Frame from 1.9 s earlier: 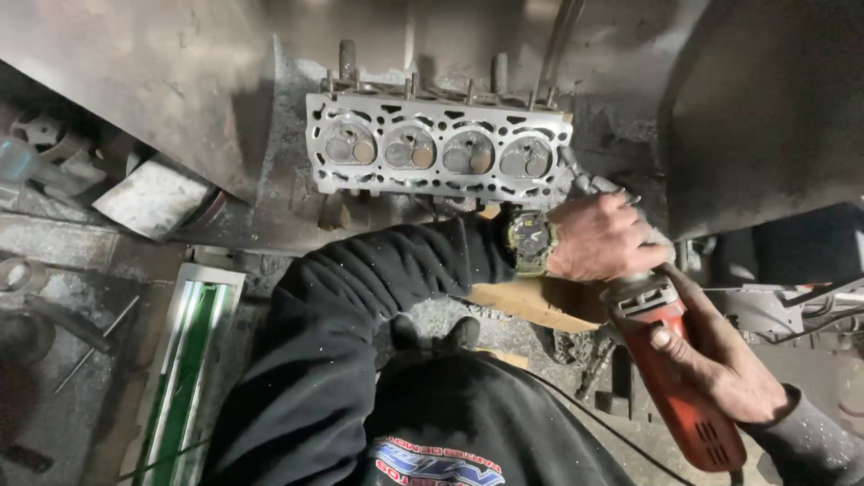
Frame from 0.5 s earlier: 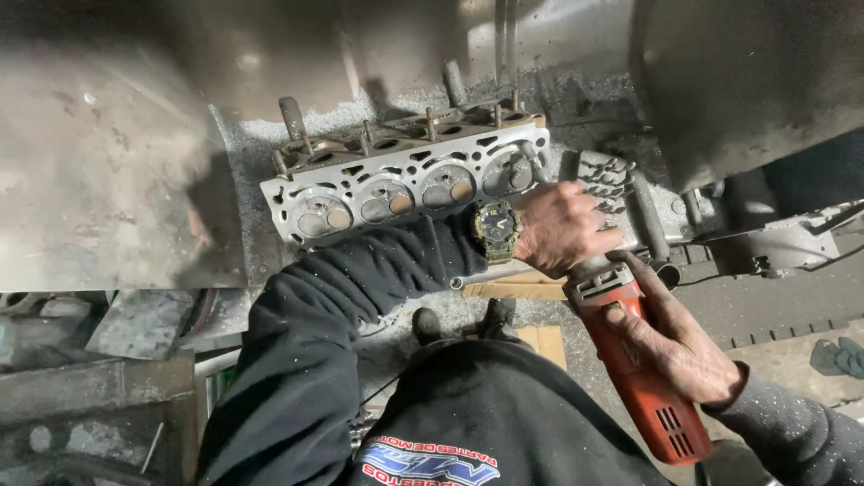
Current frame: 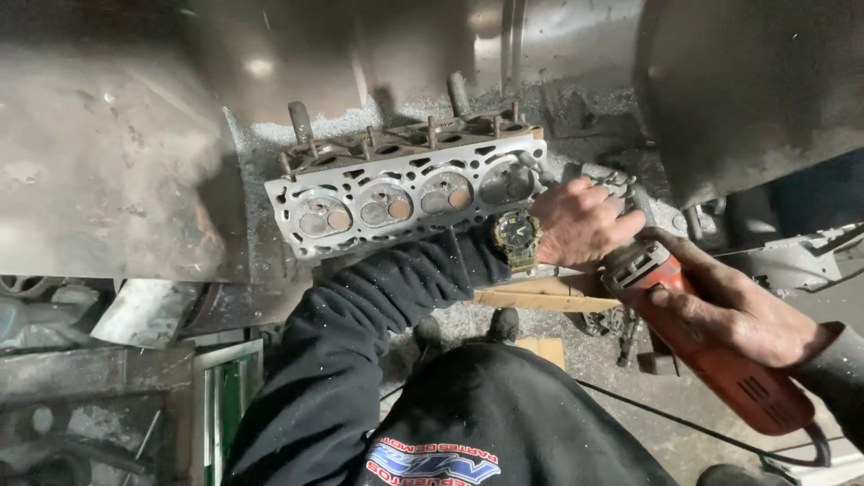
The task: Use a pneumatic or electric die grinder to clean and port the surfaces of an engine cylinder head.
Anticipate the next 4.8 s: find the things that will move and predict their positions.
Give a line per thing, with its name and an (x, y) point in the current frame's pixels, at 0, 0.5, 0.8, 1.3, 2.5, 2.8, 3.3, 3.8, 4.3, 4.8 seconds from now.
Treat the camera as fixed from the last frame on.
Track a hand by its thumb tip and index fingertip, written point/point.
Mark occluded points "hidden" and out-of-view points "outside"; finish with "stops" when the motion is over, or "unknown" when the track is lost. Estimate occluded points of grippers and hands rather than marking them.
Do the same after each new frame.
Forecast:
red electric die grinder: (653, 289) (702, 241) (720, 225) (676, 280) (618, 313) (622, 318) (620, 312) (619, 312) (634, 305) (609, 364)
left hand: (644, 220)/(611, 225) (655, 183)/(638, 194) (671, 182)/(656, 175) (651, 217)/(632, 211) (615, 250)/(605, 243) (632, 247)/(608, 246) (632, 253)/(600, 242) (617, 246)/(595, 246) (636, 243)/(606, 239) (615, 288)/(594, 292)
right hand: (663, 301)/(656, 233) (719, 262)/(685, 212) (736, 249)/(708, 218) (699, 298)/(672, 224) (628, 330)/(629, 269) (633, 336)/(637, 271) (636, 332)/(634, 267) (634, 328)/(628, 267) (651, 326)/(649, 265) (620, 383)/(621, 321)

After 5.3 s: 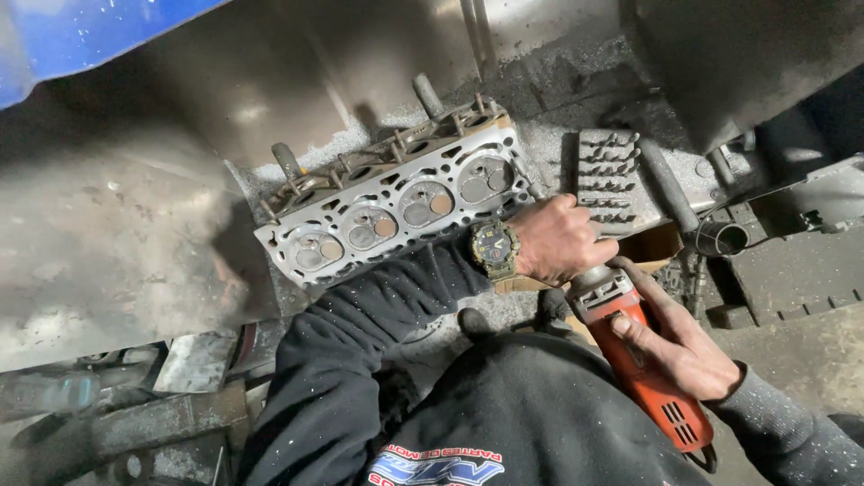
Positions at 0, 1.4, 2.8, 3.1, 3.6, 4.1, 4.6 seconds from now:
red electric die grinder: (612, 313) (607, 322) (603, 333) (605, 324) (611, 323) (602, 331) (602, 332)
left hand: (603, 237)/(581, 242) (602, 252)/(581, 255) (591, 261)/(580, 263) (594, 259)/(574, 265) (594, 258)/(584, 262) (582, 264)/(572, 271) (577, 271)/(575, 274)
right hand: (620, 327)/(618, 265) (618, 338)/(611, 279) (611, 348)/(609, 291) (618, 341)/(611, 283) (621, 339)/(610, 279) (612, 345)/(603, 287) (611, 349)/(604, 292)

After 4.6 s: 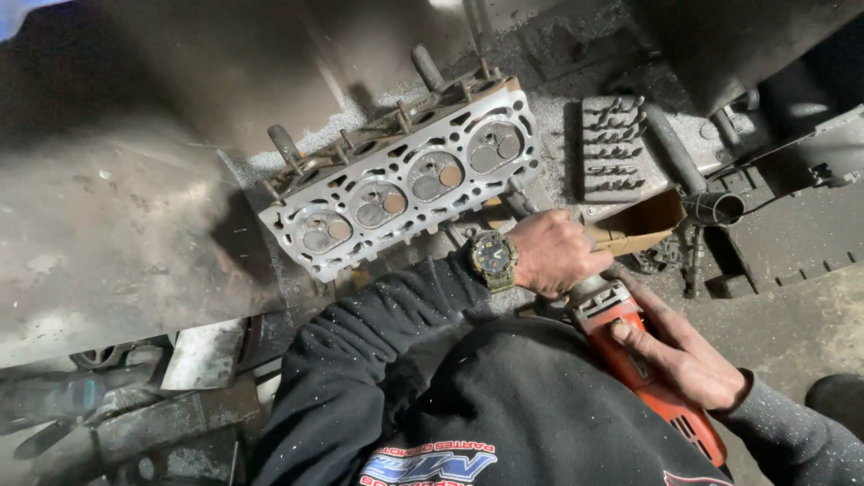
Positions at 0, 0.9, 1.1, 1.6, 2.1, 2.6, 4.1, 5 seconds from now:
red electric die grinder: (610, 317) (608, 313) (610, 312) (610, 310) (609, 302) (616, 292) (641, 270) (652, 250)
left hand: (582, 256)/(580, 260) (595, 251)/(575, 257) (599, 249)/(573, 255) (598, 248)/(576, 254) (597, 239)/(577, 245) (605, 233)/(580, 237) (611, 212)/(589, 224) (614, 187)/(600, 205)
right hand: (622, 334)/(610, 276) (618, 331)/(608, 274) (621, 328)/(609, 271) (621, 328)/(611, 270) (624, 320)/(616, 265) (632, 313)/(617, 253) (671, 282)/(644, 227) (668, 260)/(646, 221)

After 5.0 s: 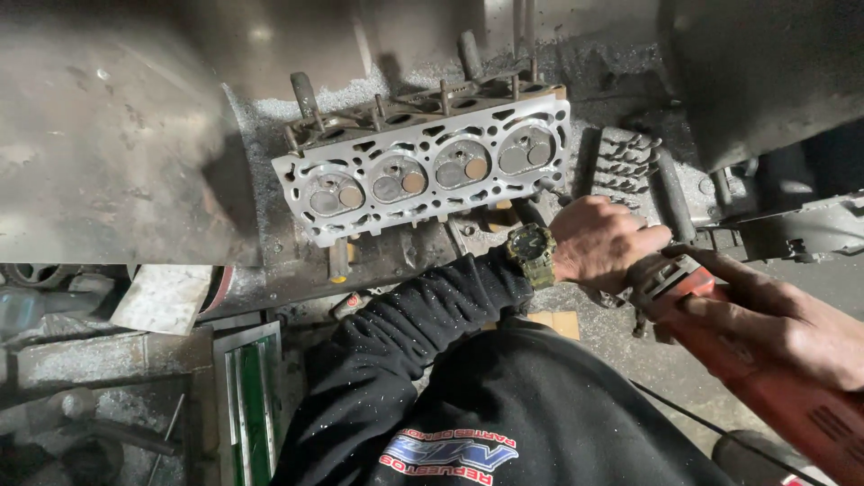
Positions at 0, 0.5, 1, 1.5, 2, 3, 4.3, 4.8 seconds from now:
red electric die grinder: (680, 294) (705, 266) (675, 324) (614, 367) (618, 322) (586, 341) stops
left hand: (654, 226)/(636, 239) (681, 218)/(659, 212) (656, 261)/(636, 265) (607, 290)/(590, 298) (610, 258)/(581, 266) (582, 277)/(572, 280) (570, 284)/(562, 284) (569, 284)/(559, 289)
right hand: (700, 307)/(678, 265) (743, 276)/(686, 240) (699, 343)/(679, 278) (628, 384)/(619, 321) (645, 340)/(629, 280) (601, 359)/(595, 306) (592, 363)/(581, 313) (593, 364)/(578, 319)

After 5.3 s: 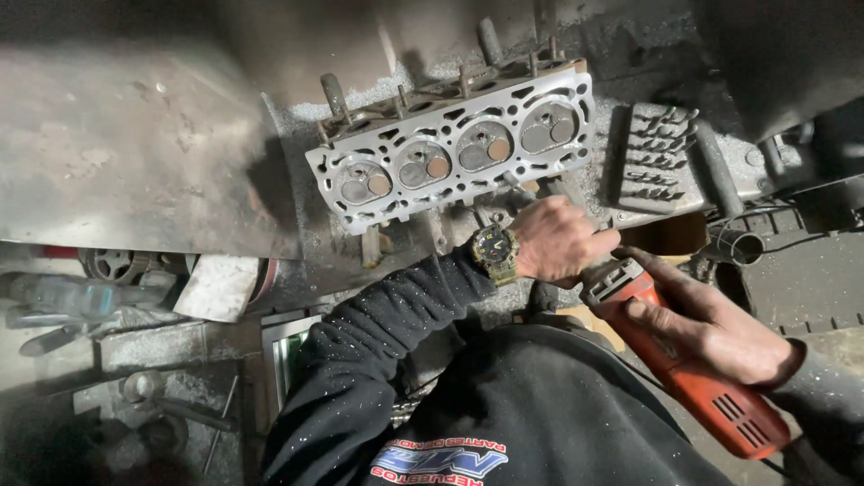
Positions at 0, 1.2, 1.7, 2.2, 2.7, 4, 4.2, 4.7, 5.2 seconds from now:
red electric die grinder: (624, 297) (604, 306) (589, 307) (589, 307) (586, 306) (582, 320) (577, 327) (561, 337) (561, 339)
left hand: (620, 239)/(587, 240) (596, 243)/(582, 249) (569, 246)/(563, 252) (594, 246)/(579, 245) (583, 240)/(572, 245) (573, 256)/(555, 262) (564, 266)/(561, 268) (552, 283)/(552, 277) (561, 284)/(547, 286)
right hand: (650, 313)/(636, 255) (618, 324)/(606, 273) (600, 325)/(593, 275) (598, 325)/(592, 275) (596, 325)/(593, 273) (594, 338)/(591, 280) (588, 347)/(588, 295) (569, 356)/(570, 303) (566, 351)/(570, 303)

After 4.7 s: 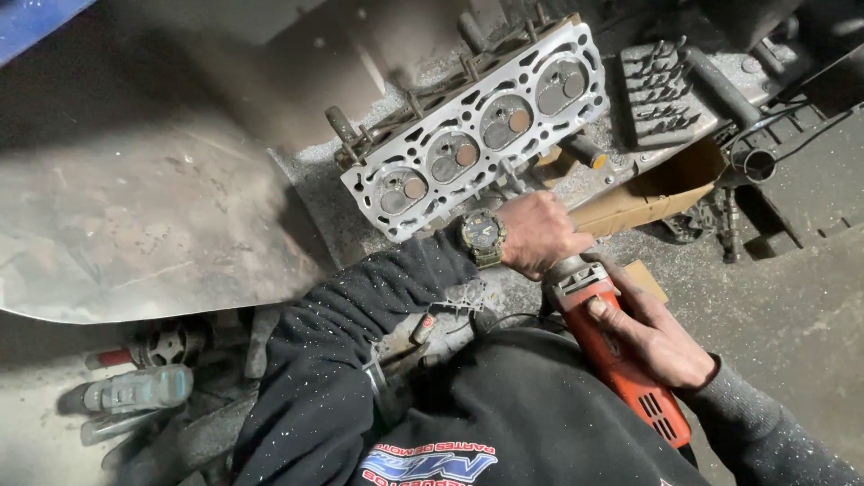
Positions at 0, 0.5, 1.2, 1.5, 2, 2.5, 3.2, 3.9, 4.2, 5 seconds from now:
red electric die grinder: (589, 297) (588, 299) (591, 304) (590, 305) (592, 305) (584, 308) (583, 309) (577, 306) (581, 314) (583, 299)
left hand: (569, 246)/(567, 239) (578, 245)/(564, 250) (568, 258)/(570, 249) (576, 252)/(567, 249) (576, 255)/(566, 252) (571, 254)/(557, 251) (559, 256)/(554, 256) (548, 261)/(555, 251) (569, 262)/(564, 254) (575, 232)/(558, 242)
right hand: (597, 312)/(589, 261) (591, 308)/(589, 261) (601, 320)/(595, 267) (598, 319)/(598, 266) (600, 322)/(594, 271) (593, 323)/(589, 267) (592, 326)/(586, 272) (589, 321)/(584, 270) (591, 330)/(587, 275) (590, 318)/(586, 259)

